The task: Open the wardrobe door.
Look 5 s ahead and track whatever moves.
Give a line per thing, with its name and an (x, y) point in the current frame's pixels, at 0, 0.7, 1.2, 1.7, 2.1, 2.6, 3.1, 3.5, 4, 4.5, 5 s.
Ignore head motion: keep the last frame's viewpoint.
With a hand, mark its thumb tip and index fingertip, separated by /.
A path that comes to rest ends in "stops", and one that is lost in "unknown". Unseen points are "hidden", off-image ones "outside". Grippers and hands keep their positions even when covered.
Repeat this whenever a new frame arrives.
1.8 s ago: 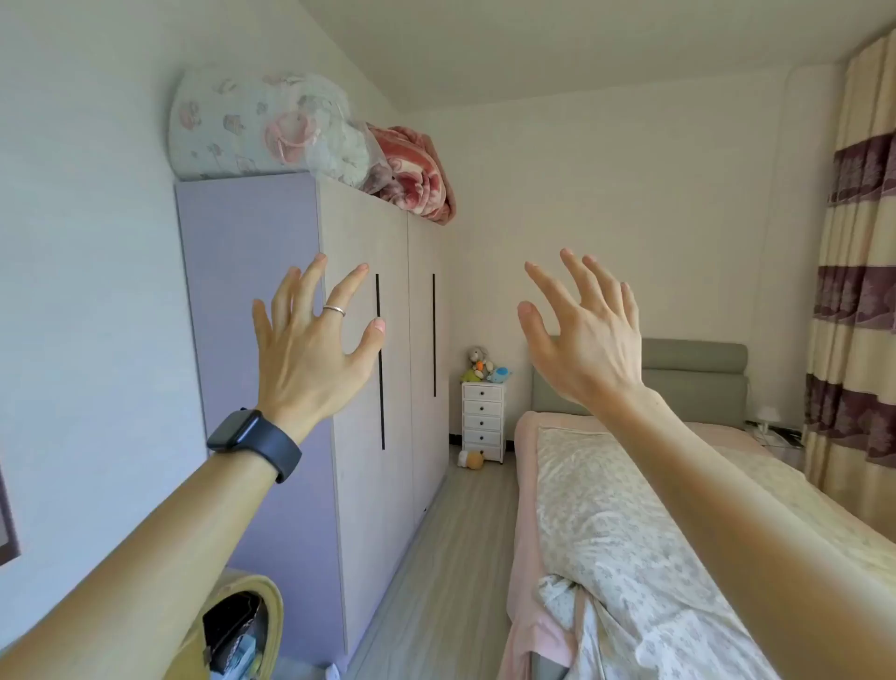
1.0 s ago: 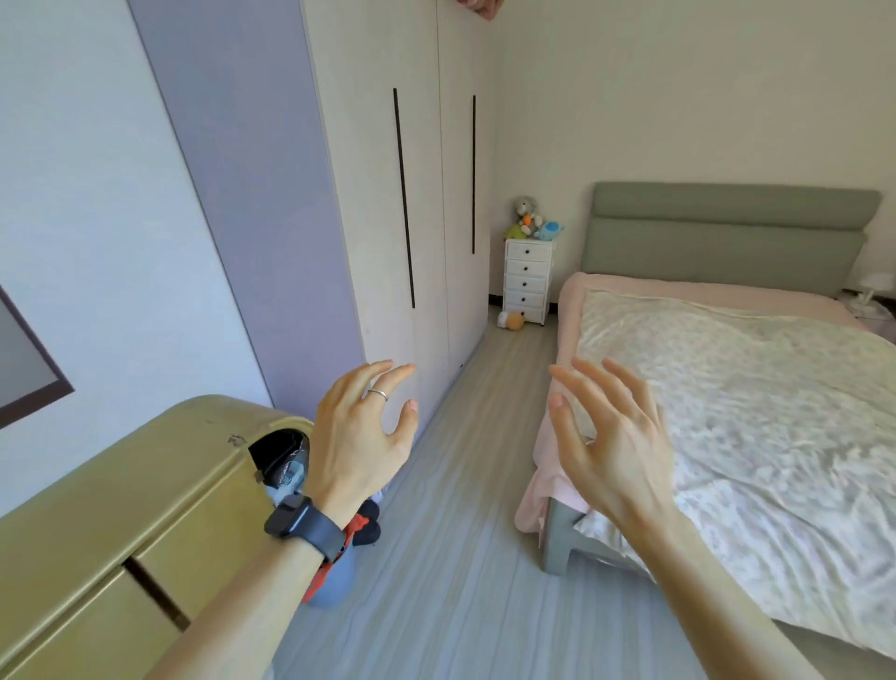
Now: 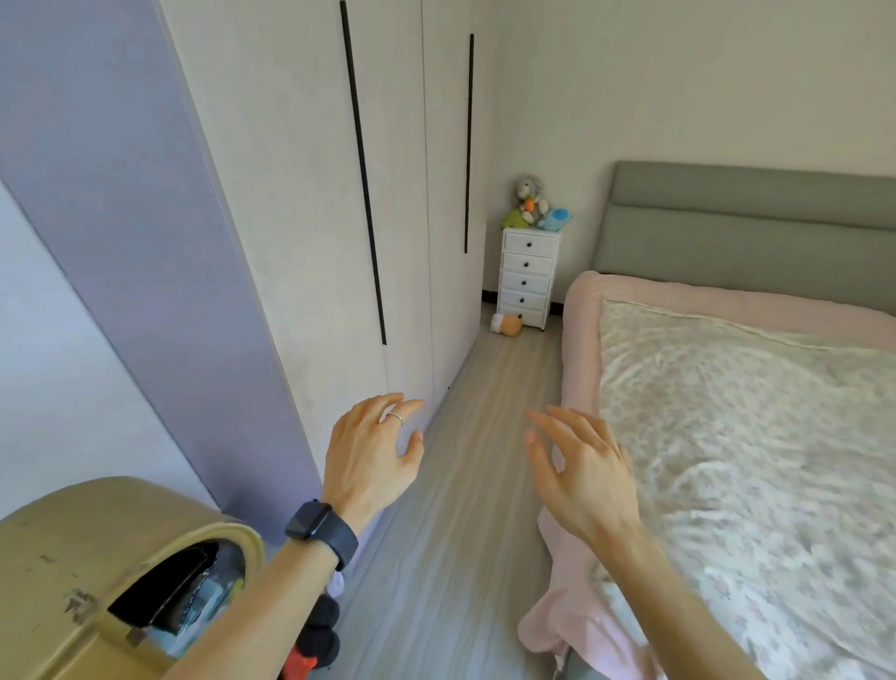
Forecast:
wardrobe door with long black handle: (305, 231) (305, 231) (305, 231) (305, 231) (291, 170) (328, 176) (346, 172) (366, 187) (384, 205) (370, 198) (399, 199)
left hand: (412, 436)/(416, 408) (393, 252)/(392, 238) (366, 128)/(354, 101) (354, 119)/(338, 81) (360, 123)/(345, 83) (383, 129)/(371, 99) (412, 133)/(406, 106) (459, 161)/(448, 152) (482, 162)/(494, 107) (476, 184)/(479, 133) (418, 229)/(398, 219)
right hand: (535, 439)/(531, 418) (453, 258)/(449, 250) (398, 158)/(391, 149) (361, 142)/(361, 111) (360, 142)/(361, 111) (369, 145)/(367, 111) (413, 178)/(411, 160) (450, 199)/(444, 175) (483, 260)/(454, 211) (473, 273)/(452, 227) (427, 210)/(412, 203)

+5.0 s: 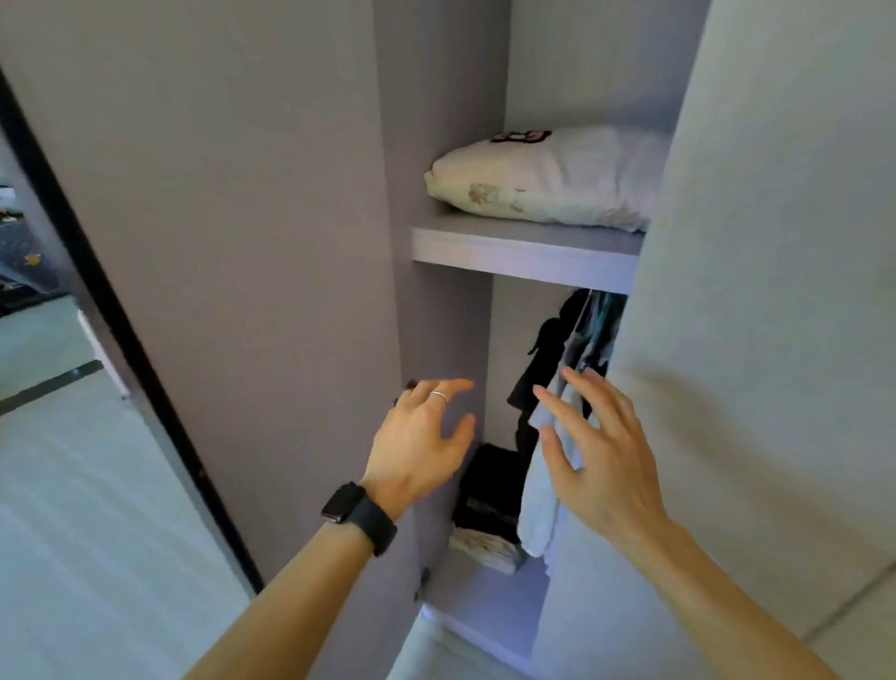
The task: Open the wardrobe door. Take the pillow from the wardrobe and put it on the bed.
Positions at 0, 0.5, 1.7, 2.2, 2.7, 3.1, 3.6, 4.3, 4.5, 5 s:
plain wardrobe door without handle: (756, 351) (756, 351) outside outside outside outside stops
pale pink pillow with bow patch: (588, 178) (588, 178) (588, 178) (588, 178) (588, 178) (588, 178) (588, 178) (588, 178) (667, 115) (671, 123)
left hand: (468, 416)/(469, 379) (666, 240)/(640, 203) (746, 371)/(790, 288) outside outside outside (642, 490)/(674, 469) (631, 213)/(666, 159) (642, 223)/(665, 165) (622, 227)/(646, 201)
right hand: (551, 423)/(541, 390) (788, 219)/(821, 159) (762, 442)/(812, 390) outside unknown

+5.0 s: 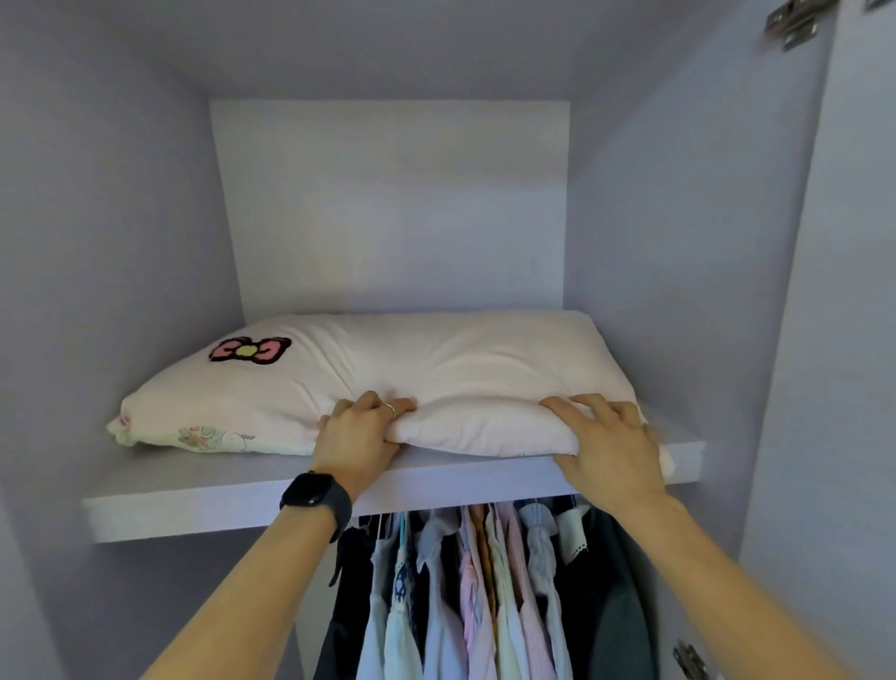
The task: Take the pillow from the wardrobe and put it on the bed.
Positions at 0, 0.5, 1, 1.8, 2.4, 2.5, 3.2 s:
pale pink pillow with bow patch: (406, 381) (327, 606) outside (395, 467) (295, 592) (259, 610) outside
left hand: (394, 433)/(410, 398) (323, 485)/(324, 461) (303, 572)/(264, 504) (308, 393)/(246, 413) (272, 464)/(215, 459) (240, 484)/(219, 474) outside
right hand: (557, 449)/(546, 398) outside/(445, 592) outside (437, 368)/(473, 377) (468, 445)/(531, 399) (494, 479)/(532, 451) outside

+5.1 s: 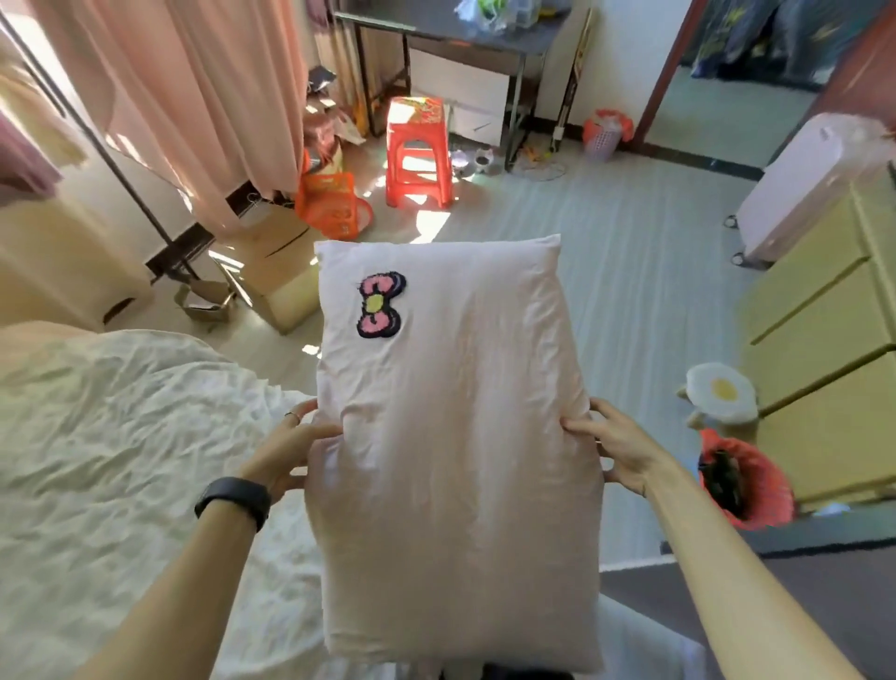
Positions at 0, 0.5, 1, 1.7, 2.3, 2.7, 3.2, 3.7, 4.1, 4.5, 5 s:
pale pink pillow with bow patch: (455, 442) (454, 315) (411, 237) (206, 182) outside outside outside outside outside outside outside
left hand: (343, 434)/(326, 402) (394, 305)/(354, 309) (358, 239)/(321, 253) (144, 184)/(106, 211) outside outside outside outside outside outside outside
right hand: (559, 421)/(564, 409) (507, 274)/(507, 269) (447, 186)/(445, 181) (225, 124)/(225, 125) outside outside outside outside outside outside outside

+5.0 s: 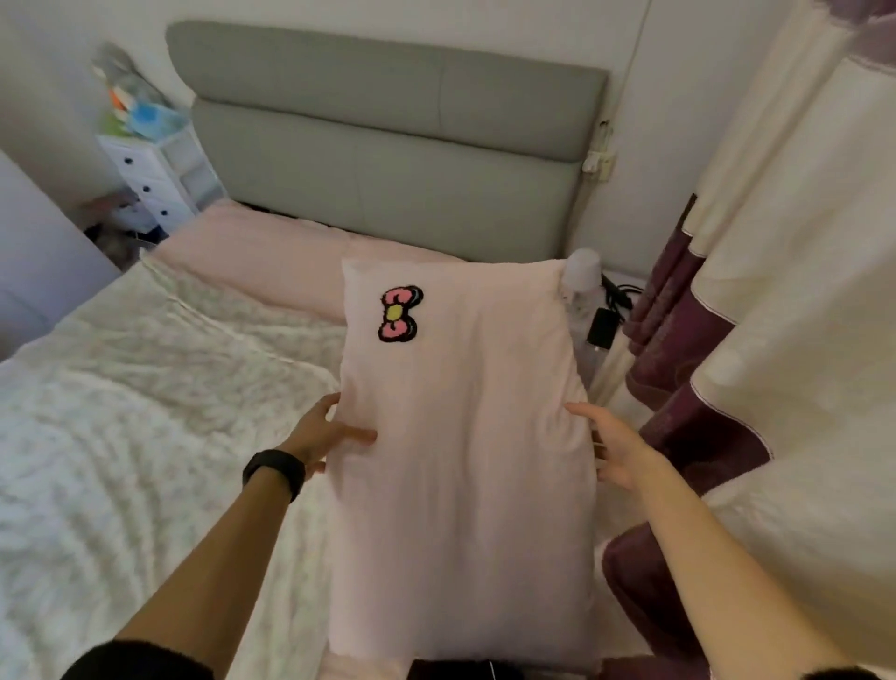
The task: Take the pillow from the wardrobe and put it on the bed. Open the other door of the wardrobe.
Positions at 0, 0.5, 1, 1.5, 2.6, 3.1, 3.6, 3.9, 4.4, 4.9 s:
pale pink pillow with bow patch: (462, 451) (450, 324) (425, 255) (428, 238) (420, 267) (426, 288) (430, 276) (430, 276) hidden hidden
left hand: (376, 439)/(351, 397) (382, 333)/(350, 321) (373, 275)/(340, 278) (396, 257)/(366, 275) (392, 284)/(367, 288) (423, 293)/(399, 292) (408, 269)/(389, 273) (374, 309)/(354, 316) outside unknown
right hand: (560, 406)/(562, 417) (497, 266)/(503, 269) (459, 200)/(461, 205) (432, 194)/(434, 192) (430, 234)/(429, 228) (426, 277)/(420, 262) (426, 258)/(416, 256) (380, 268)/(367, 273) (300, 581)/(268, 607) outside

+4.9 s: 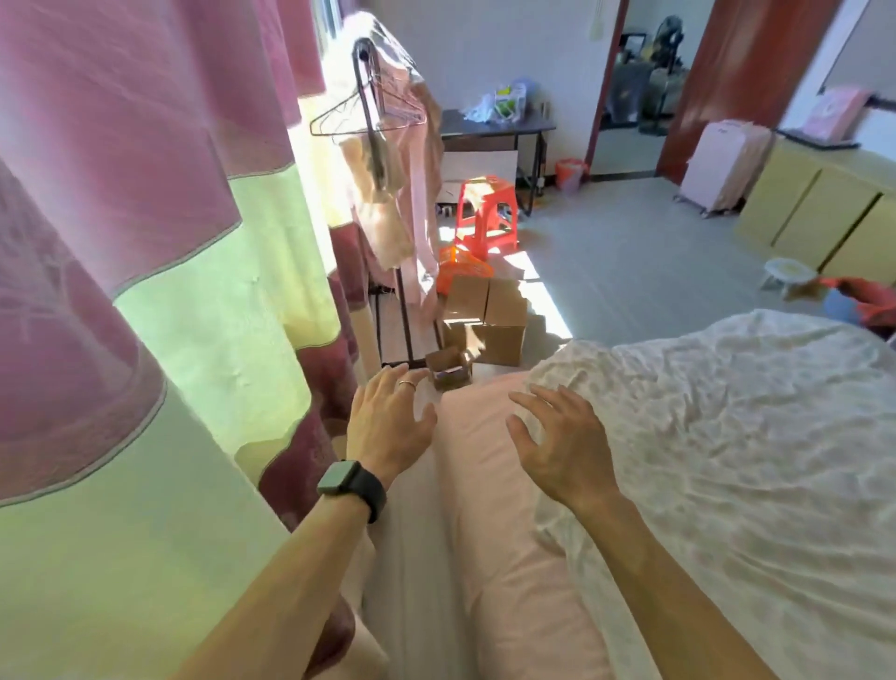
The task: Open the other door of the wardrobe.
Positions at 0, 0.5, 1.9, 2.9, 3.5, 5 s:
left hand: (433, 404)/(424, 368) (427, 280)/(423, 258) (561, 162)/(570, 153) (779, 117)/(797, 109) outside outside
right hand: (515, 416)/(514, 397) (495, 278)/(495, 267) (590, 169)/(595, 165) (803, 131)/(815, 129) outside outside

